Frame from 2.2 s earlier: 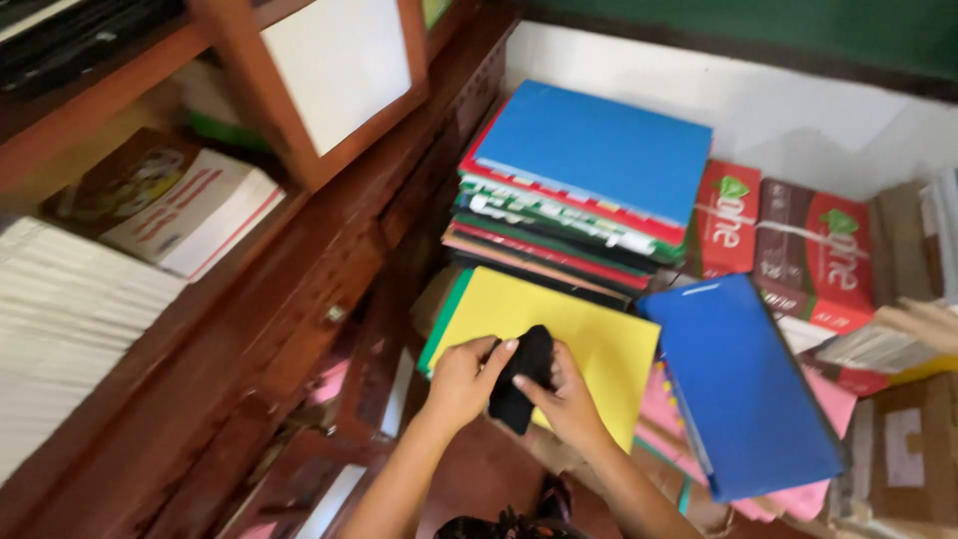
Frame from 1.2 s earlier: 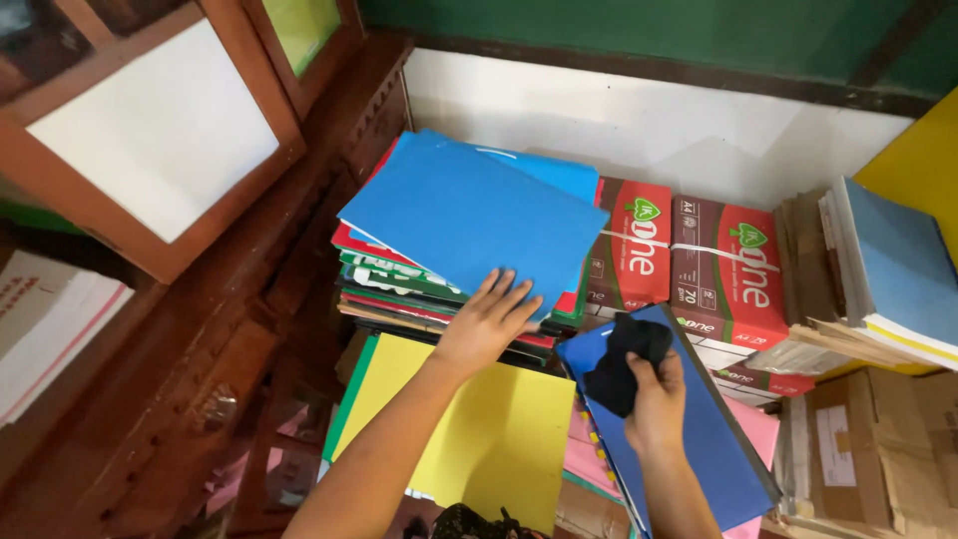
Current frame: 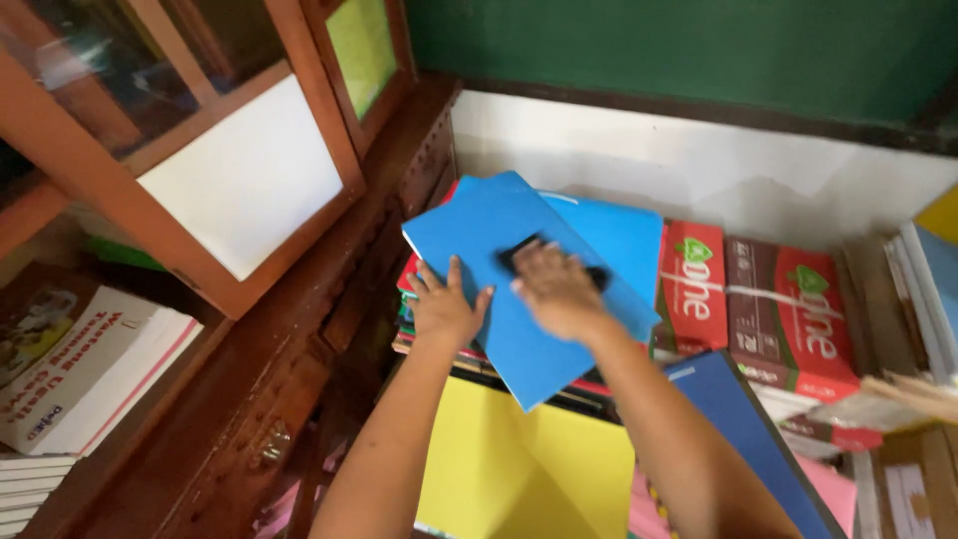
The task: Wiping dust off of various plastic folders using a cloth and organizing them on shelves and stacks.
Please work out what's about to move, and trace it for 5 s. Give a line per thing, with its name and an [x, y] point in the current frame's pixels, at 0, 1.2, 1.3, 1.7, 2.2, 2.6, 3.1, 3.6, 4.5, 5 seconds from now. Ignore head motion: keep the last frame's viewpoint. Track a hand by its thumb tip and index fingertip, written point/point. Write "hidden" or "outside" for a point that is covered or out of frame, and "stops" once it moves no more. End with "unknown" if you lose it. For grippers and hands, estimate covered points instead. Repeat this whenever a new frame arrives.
black cloth: [548, 264] [538, 293] [555, 310] [483, 254] [499, 197] [574, 252] [588, 286] [600, 269] [579, 427] outside
light blue folder: [524, 284] [528, 276] [529, 275] [538, 274] [544, 283] [527, 280] [525, 279] [524, 279] [446, 406] outside
left hand: [489, 291]/[453, 261] [456, 248]/[411, 229] [445, 240]/[405, 226] [450, 252]/[409, 227] [482, 294]/[450, 255] [474, 293]/[442, 257] [477, 291]/[441, 255] [478, 311]/[470, 311] [376, 456]/[378, 428] outside
right hand: [518, 283]/[520, 256] [527, 310]/[507, 301] [551, 330]/[525, 318] [461, 277]/[453, 273] [483, 216]/[477, 192] [547, 270]/[552, 239] [550, 312]/[558, 269] [585, 286]/[604, 252] [552, 423]/[550, 397] outside

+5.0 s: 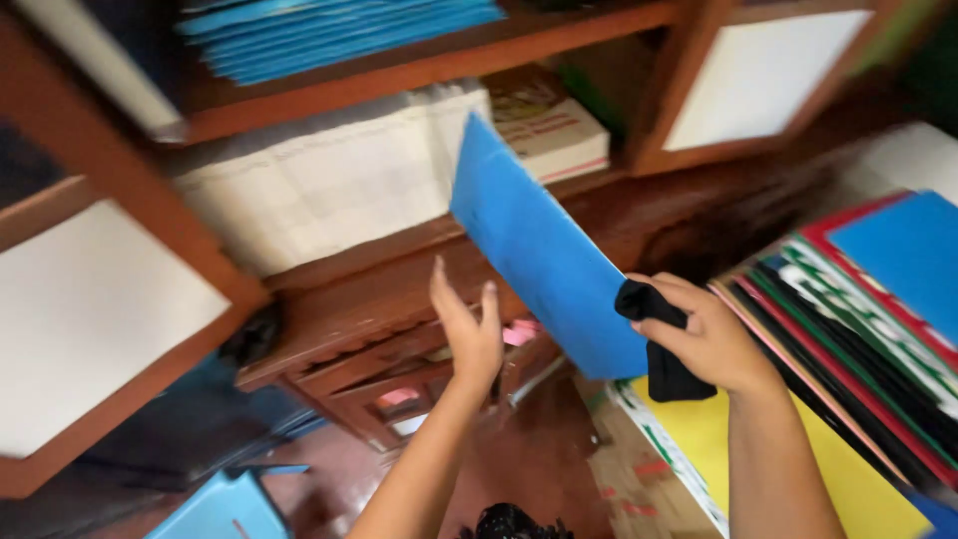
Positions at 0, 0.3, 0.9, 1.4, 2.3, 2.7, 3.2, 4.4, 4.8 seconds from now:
black cloth: [668, 341] [556, 269] [540, 212] [506, 214] [378, 200] [390, 211] hidden [437, 261] [398, 218]
light blue folder: [542, 258] [420, 245] [429, 212] [408, 229] [426, 259] [425, 262] [422, 261] [422, 255] [428, 261]
left hand: [493, 287]/[441, 260] [450, 222]/[435, 189] [447, 166]/[442, 195] [391, 187]/[404, 213] [387, 173]/[327, 181] [393, 207]/[350, 178] [387, 208]/[346, 187] [374, 182]/[333, 175] [380, 194]/[341, 181]
right hand: [631, 333]/[622, 288] [538, 266]/[509, 228] [505, 196]/[482, 198] [470, 167]/[477, 178] [436, 222]/[396, 222] [441, 210]/[394, 229] [421, 209]/[396, 240] [445, 261]/[429, 238] [405, 224]/[384, 221]

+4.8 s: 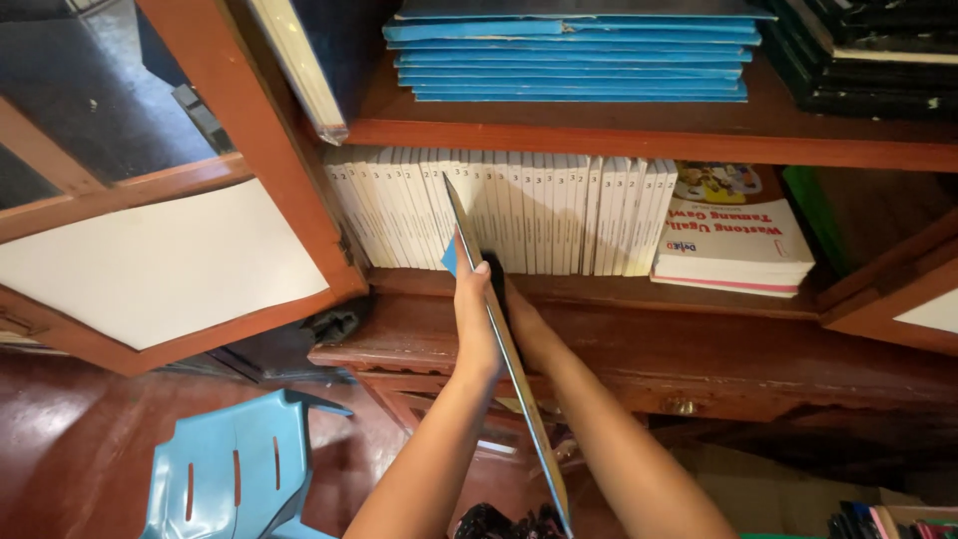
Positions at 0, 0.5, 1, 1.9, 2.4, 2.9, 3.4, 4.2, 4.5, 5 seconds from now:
black cloth: [494, 281] [515, 311] [546, 342] [506, 285] [581, 320] [697, 338] [728, 386] hidden hidden hidden
light blue folder: [506, 347] [519, 347] [530, 344] [531, 350] [558, 368] [595, 355] [597, 357] [797, 330] [816, 292] [647, 135]
left hand: [478, 263]/[448, 228] [487, 263]/[463, 228] [479, 262]/[453, 234] [486, 268]/[451, 240] [519, 268]/[501, 226] [516, 314]/[457, 297] [518, 352]/[514, 347] [608, 368]/[514, 357] [608, 396]/[571, 351] [465, 185]/[386, 129]
right hand: [497, 294]/[481, 277] [531, 332]/[507, 284] [578, 350]/[530, 318] [512, 302]/[500, 297] [568, 366]/[546, 313] [649, 363]/[650, 333] [672, 391]/[683, 350] [842, 387]/[861, 342] [882, 357]/[903, 312] [760, 150]/[754, 143]

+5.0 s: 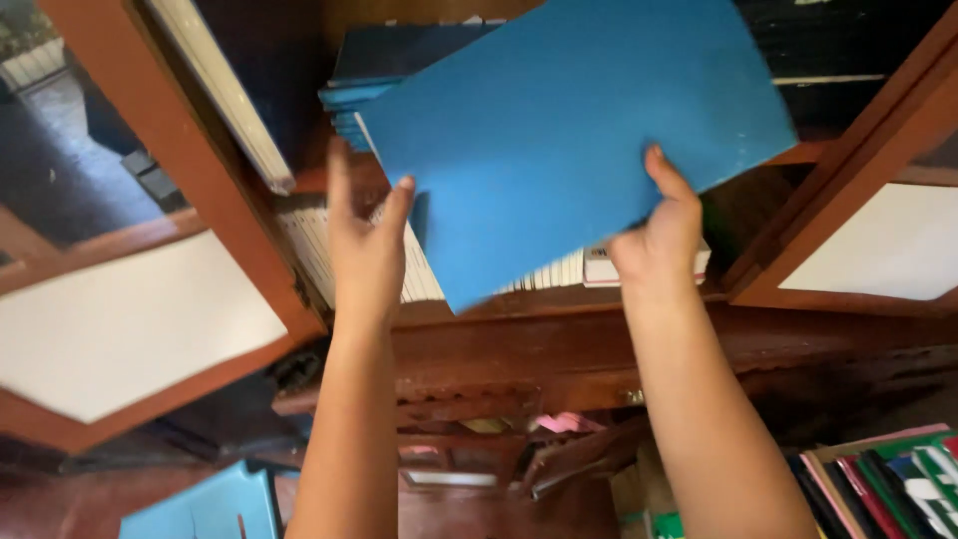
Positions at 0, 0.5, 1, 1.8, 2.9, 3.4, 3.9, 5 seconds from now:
black cloth: hidden [524, 122] [620, 81] [598, 59] [638, 45] [638, 51] [575, 158] outside
light blue folder: [569, 138] [544, 59] [538, 43] [522, 39] [499, 25] [497, 31] [513, 42] [513, 42]
left hand: [412, 181]/[339, 136] [478, 122]/[494, 73] [485, 62]/[515, 40] [511, 76]/[518, 26] [512, 68]/[513, 14] [531, 79]/[524, 16] [548, 191]/[555, 127] outside/[668, 526]
right hand: [658, 144]/[656, 140] [561, 38]/[549, 40] [608, 89]/[616, 85] [585, 72]/[610, 46] [636, 52]/[674, 7] [633, 64]/[652, 21] [574, 204]/[575, 153] outside

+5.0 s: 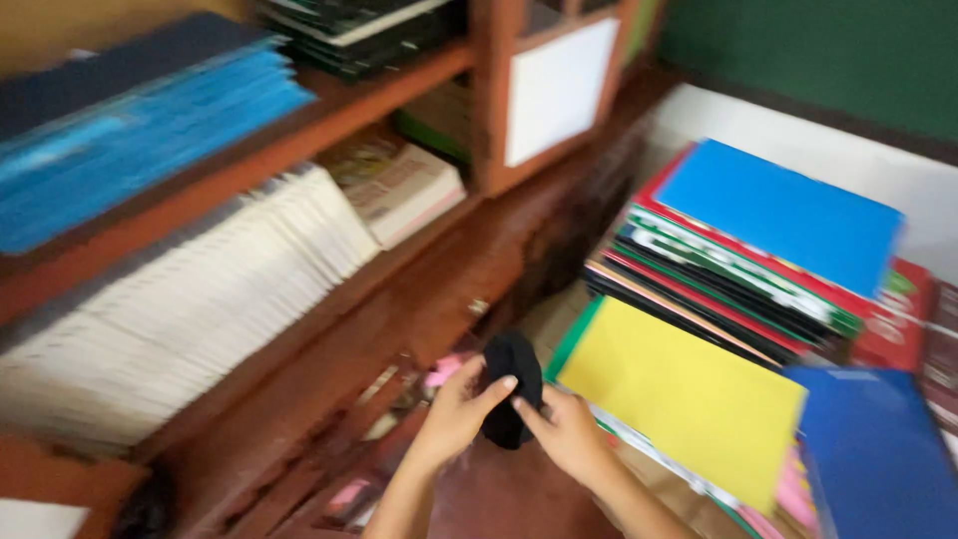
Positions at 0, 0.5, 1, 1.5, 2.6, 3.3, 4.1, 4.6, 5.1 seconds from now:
black cloth: [510, 389] [819, 531] outside [956, 464] outside outside [912, 454] [825, 470] [758, 444]
light blue folder with white fastener: [781, 216] [781, 216] [781, 216] [781, 216] [825, 238] [792, 259] [671, 407] [694, 412] [684, 400]
left hand: [506, 387]/[512, 366] [809, 510]/[762, 452] outside outside [887, 321]/[919, 289] [837, 333]/[801, 318] [693, 485]/[673, 484] [725, 480]/[699, 477] [708, 468]/[679, 455]
right hand: [523, 406]/[523, 406] [846, 535]/[860, 530] outside outside/[938, 425] outside outside [911, 446]/[901, 411] [825, 491]/[819, 439] [754, 479]/[728, 442]

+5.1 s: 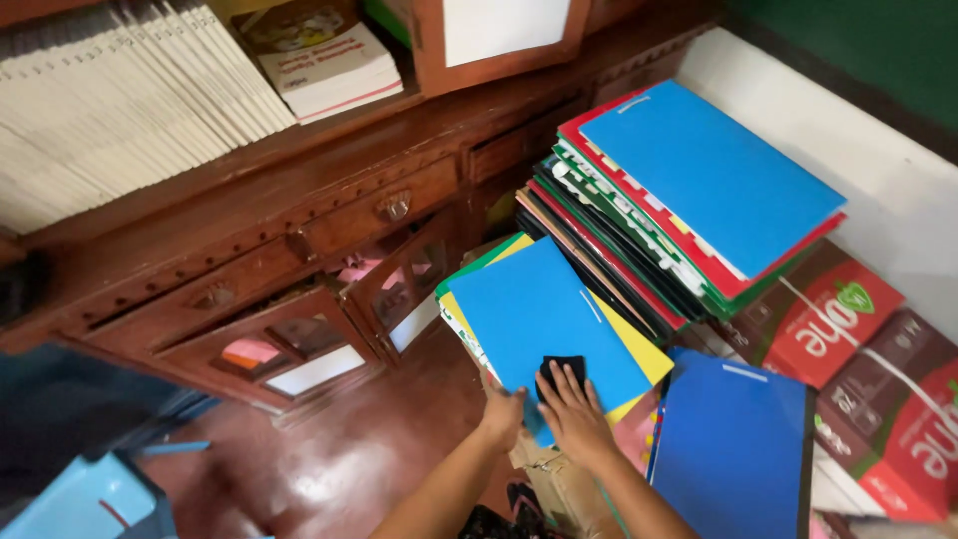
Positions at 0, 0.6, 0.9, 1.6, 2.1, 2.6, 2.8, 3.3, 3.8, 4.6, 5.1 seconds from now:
black cloth: [561, 377] [549, 256] [524, 262] [500, 334] [518, 248] [588, 340] [578, 326] [518, 266] [598, 319] [572, 364] [451, 390]
light blue folder with white fastener: [545, 335] [550, 321] [557, 320] [547, 311] [546, 315] [552, 313] [554, 314] [552, 317] [557, 312] [517, 338] [403, 340]
left hand: [520, 390]/[507, 376] [527, 374]/[532, 373] [528, 375]/[528, 373] [501, 364]/[516, 371] [516, 373]/[520, 370] [519, 374]/[519, 372] [520, 374]/[520, 371] [517, 374]/[520, 372] [519, 370]/[524, 370] [461, 386]/[466, 381] [359, 379]/[358, 369]
right hand: [541, 403]/[540, 370] [525, 279]/[530, 249] [507, 279]/[511, 247] [503, 362]/[482, 336] [506, 280]/[502, 252] [569, 366]/[574, 329] [560, 354]/[560, 318] [499, 280]/[502, 252] [596, 348]/[580, 312] [567, 333]/[562, 340] [430, 367]/[425, 332]

